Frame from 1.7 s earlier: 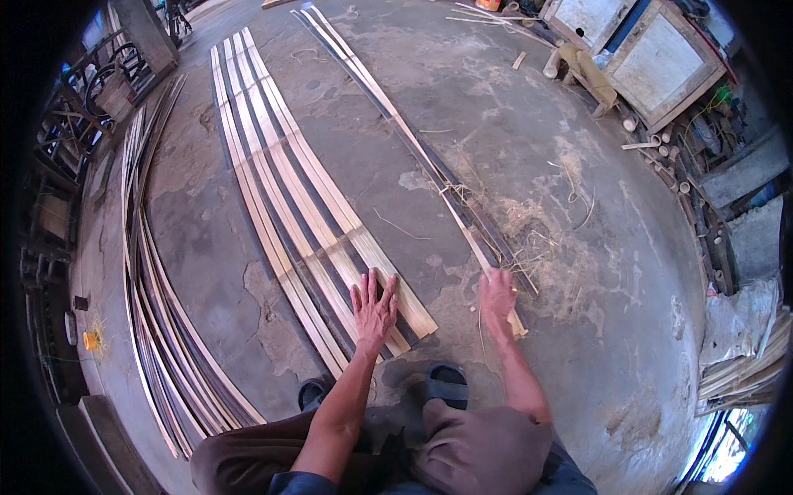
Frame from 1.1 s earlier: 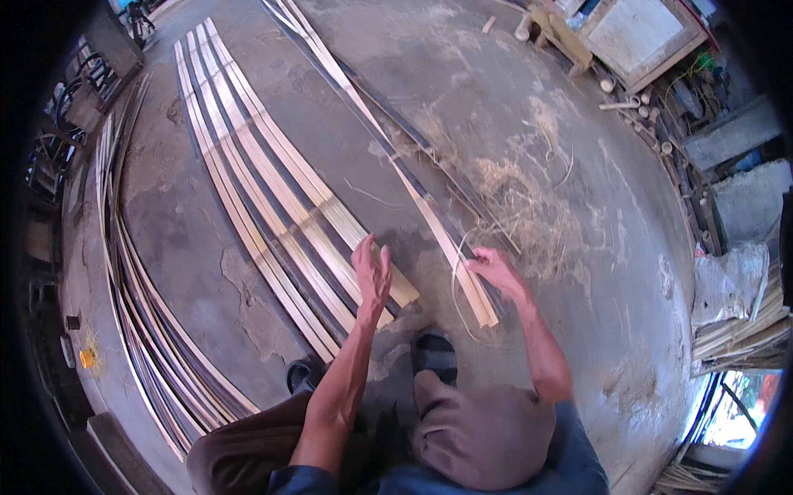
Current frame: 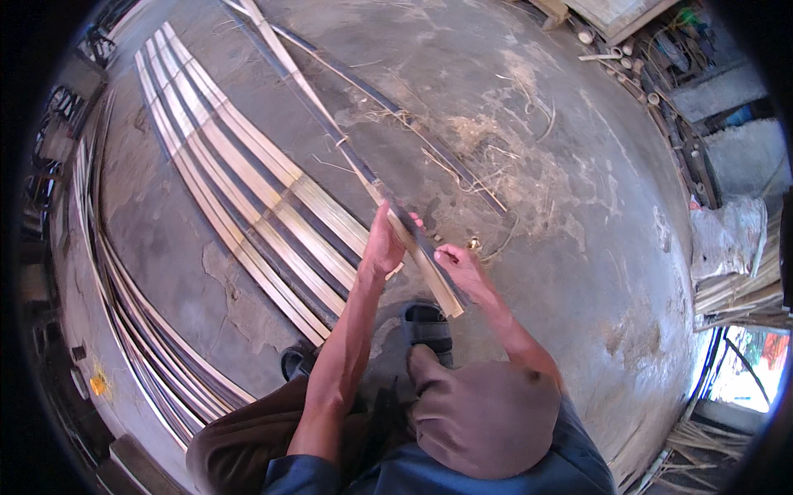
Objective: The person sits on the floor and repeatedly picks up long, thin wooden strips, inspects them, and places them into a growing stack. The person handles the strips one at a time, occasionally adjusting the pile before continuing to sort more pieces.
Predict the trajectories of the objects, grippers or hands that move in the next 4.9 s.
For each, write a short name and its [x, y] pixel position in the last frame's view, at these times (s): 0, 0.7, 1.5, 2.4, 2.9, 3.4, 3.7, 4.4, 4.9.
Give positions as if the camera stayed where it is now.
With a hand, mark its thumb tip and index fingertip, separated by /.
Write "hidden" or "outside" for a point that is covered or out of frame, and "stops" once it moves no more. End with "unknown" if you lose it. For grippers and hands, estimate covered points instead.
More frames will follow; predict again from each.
bundle of long bamboo strips: [330, 126] [328, 115] [338, 125] [376, 123] [387, 128] [369, 141] [377, 151] [435, 148] [433, 144]
dark bamboo strip: [328, 130] [326, 116] [338, 125] [379, 123] [389, 128] [369, 138] [377, 151] [438, 148] [433, 144]
left hand: [382, 201]/[408, 206] [406, 202]/[415, 208] [399, 205]/[417, 204] [423, 153]/[434, 160] [430, 155]/[416, 137] [460, 212]/[452, 191] [456, 218]/[449, 201] [515, 244]/[530, 208] [481, 195]/[473, 153]
right hand: [437, 255]/[435, 255] [444, 264]/[447, 254] [451, 262]/[457, 262] [552, 316]/[550, 306] [585, 297]/[576, 274] [619, 167]/[595, 165] [516, 93]/[514, 98] [547, 276]/[535, 261] [664, 329]/[657, 305]

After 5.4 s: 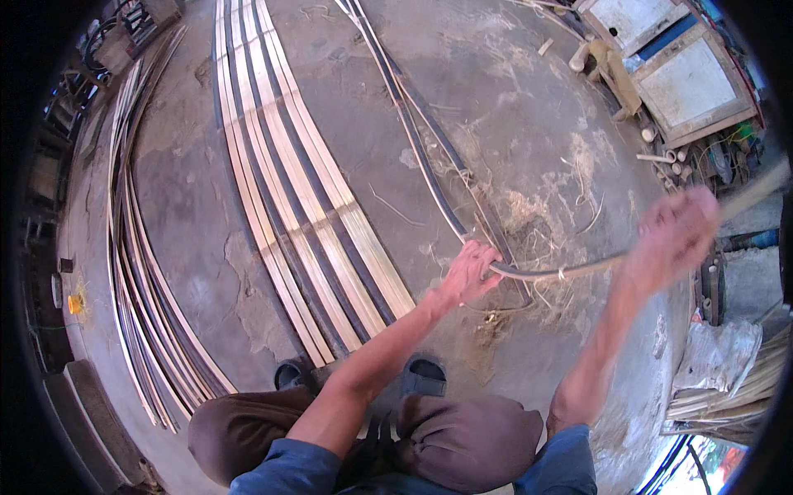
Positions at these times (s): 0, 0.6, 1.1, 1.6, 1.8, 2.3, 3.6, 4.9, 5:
bundle of long bamboo strips: [468, 243] [508, 289] [470, 286] [489, 287] [430, 287] [585, 331] [480, 311] [455, 367] [461, 337]
dark bamboo strip: [468, 243] [508, 289] [470, 286] [489, 287] [430, 287] hidden [480, 311] hidden hidden
left hand: [496, 279]/[495, 260] [522, 310]/[523, 284] [467, 251]/[474, 270] [418, 243]/[451, 235] [391, 172]/[425, 181] [607, 359]/[604, 350] [418, 209]/[438, 211] [518, 328]/[506, 321] [531, 307]/[520, 305]
right hand: [702, 198]/[676, 192] [597, 436]/[598, 432] [527, 452]/[525, 452] [505, 358]/[504, 365] [486, 373]/[493, 368] [480, 366]/[492, 353] [487, 352]/[488, 349] [436, 298]/[436, 293] [447, 300]/[447, 297]

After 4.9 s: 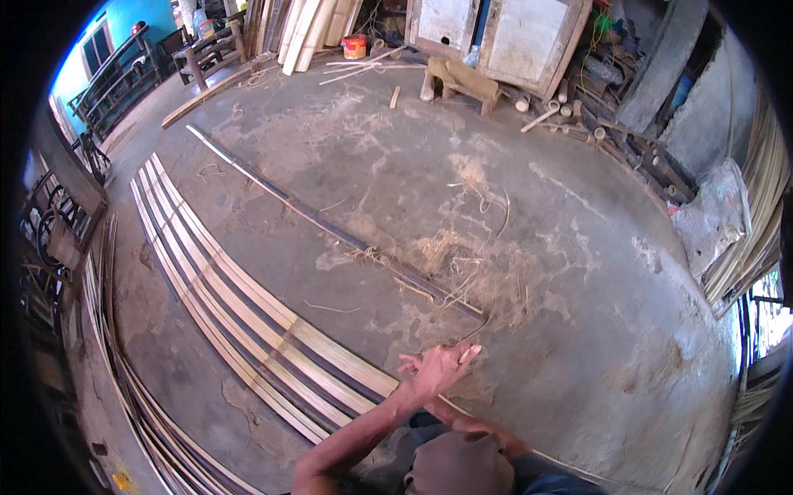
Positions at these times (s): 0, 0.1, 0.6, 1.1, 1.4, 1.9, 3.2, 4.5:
bundle of long bamboo strips: [456, 406] [447, 379] [405, 376] [403, 352] [386, 335] [486, 353] [343, 276] [317, 297]
dark bamboo strip: hidden hidden [405, 376] [403, 352] [386, 335] hidden hidden [317, 297]
left hand: [476, 346]/[467, 346] [473, 324]/[468, 327] [300, 274]/[321, 274] [361, 297]/[368, 297] [343, 271]/[347, 276] [523, 335]/[526, 320] [359, 289]/[370, 296] [362, 330]/[367, 332]
right hand: [415, 359]/[415, 354] [426, 355]/[428, 353] [445, 392]/[447, 405] [408, 273]/[403, 270] [458, 375]/[450, 375] [451, 377]/[444, 374] [477, 368]/[472, 357] [398, 347]/[401, 360]

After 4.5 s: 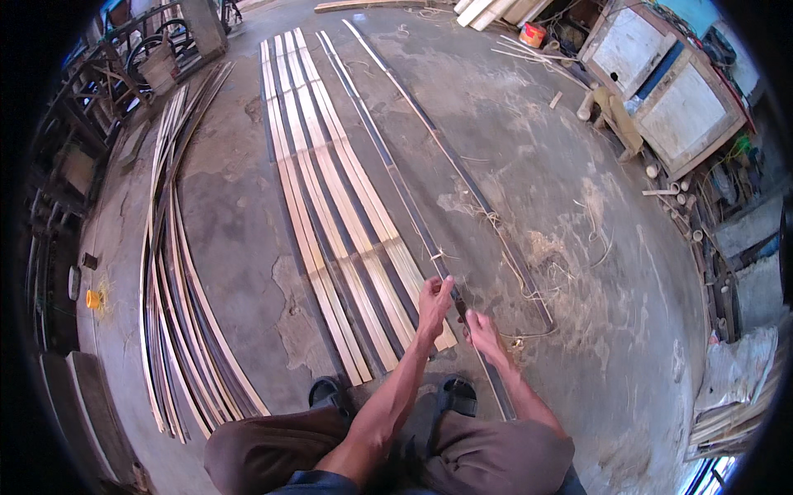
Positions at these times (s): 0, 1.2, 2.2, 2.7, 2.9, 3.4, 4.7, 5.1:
bundle of long bamboo strips: [421, 229] [415, 239] [394, 250] [393, 232] [382, 227] [390, 197] [411, 183] [430, 216]
dark bamboo strip: [421, 229] [410, 239] [401, 249] [401, 231] [390, 226] [398, 197] [414, 184] [381, 186]
left hand: [450, 279]/[447, 284] [445, 307]/[444, 313] [434, 313]/[436, 307] [441, 309]/[433, 295] [433, 311]/[432, 306] [453, 291]/[461, 298] [430, 312]/[416, 286] [429, 313]/[415, 286]
right hand: [468, 312]/[461, 325] [440, 279]/[441, 280] [441, 288]/[443, 286] [432, 293]/[431, 286] [451, 261]/[453, 264] [495, 403]/[499, 388] [484, 305]/[488, 294] [445, 315]/[449, 299]

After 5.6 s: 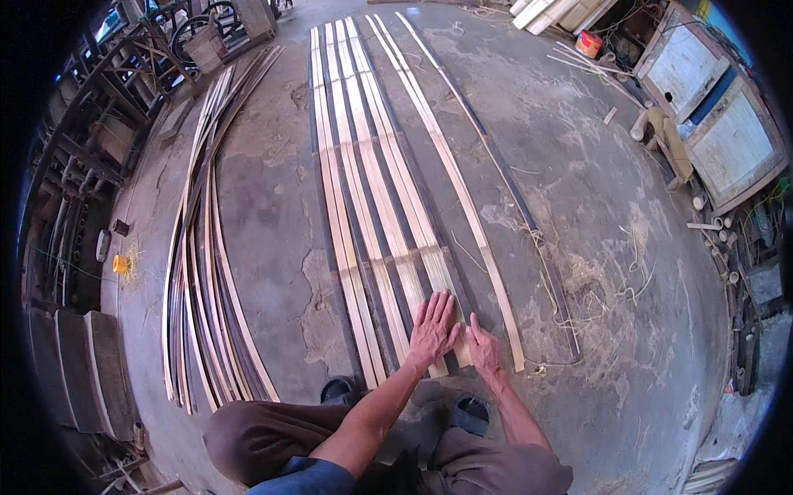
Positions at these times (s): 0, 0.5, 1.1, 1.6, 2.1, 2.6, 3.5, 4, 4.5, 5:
dark bamboo strip: [421, 186] [433, 218] [441, 235] [426, 251] [419, 252] stops
pair of pale bamboo strips: [408, 188] [408, 188] [408, 188] [434, 248] [435, 251] [431, 248] [383, 201] stops
pair of pale bamboo strips: [358, 198] [358, 198] [358, 198] [358, 198] [358, 198] [358, 198] [377, 257] [376, 260] [373, 263] [339, 219]
left hand: [458, 325]/[451, 296] [457, 325]/[450, 296] [446, 317]/[450, 295] [421, 306]/[408, 285] [409, 302]/[407, 286] [385, 306]/[381, 288] [385, 324]/[379, 302] [386, 324]/[381, 303] [376, 319]/[375, 302] [381, 310]/[373, 286]
right hand: [467, 330]/[472, 312] [466, 331]/[472, 313] [476, 326]/[478, 310] [451, 331]/[454, 330] [440, 335]/[442, 335] [455, 323]/[459, 322] [402, 336]/[407, 338] [405, 331]/[412, 336] [398, 335]/[406, 338] [413, 333]/[421, 337]

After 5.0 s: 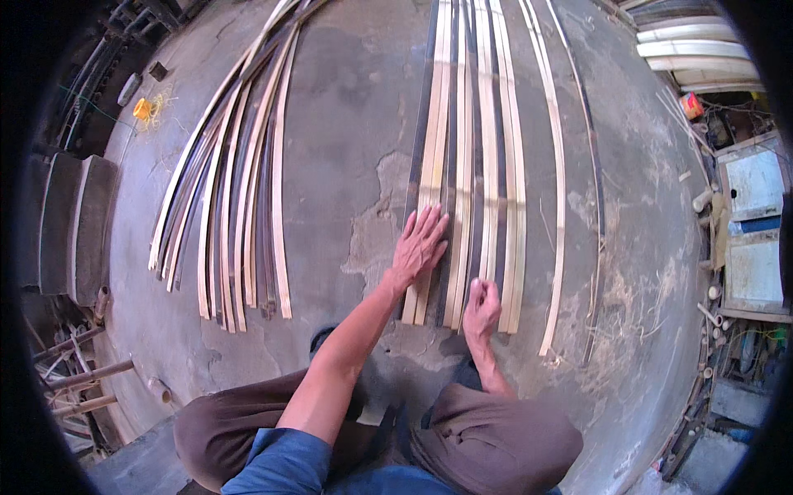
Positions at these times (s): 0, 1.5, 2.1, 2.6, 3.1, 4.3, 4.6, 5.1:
dark bamboo strip: [499, 167] [499, 167] [499, 167] [511, 143] [445, 121] [419, 151] [416, 171] [423, 154]
group of one dark and two pale bamboo strips: [431, 148] [429, 119] [407, 121] [402, 148] stops
left hand: [443, 243]/[447, 216] [427, 221]/[436, 196] [405, 217]/[412, 193] [421, 219]/[406, 198] [438, 222]/[436, 214] [400, 237]/[398, 219] stops
right hand: [475, 280]/[477, 287] [387, 302]/[387, 278] [474, 281]/[490, 263] [507, 281]/[517, 273] [427, 280]/[440, 258] [405, 274]/[417, 249] [403, 276]/[414, 250] [501, 295]/[512, 284]

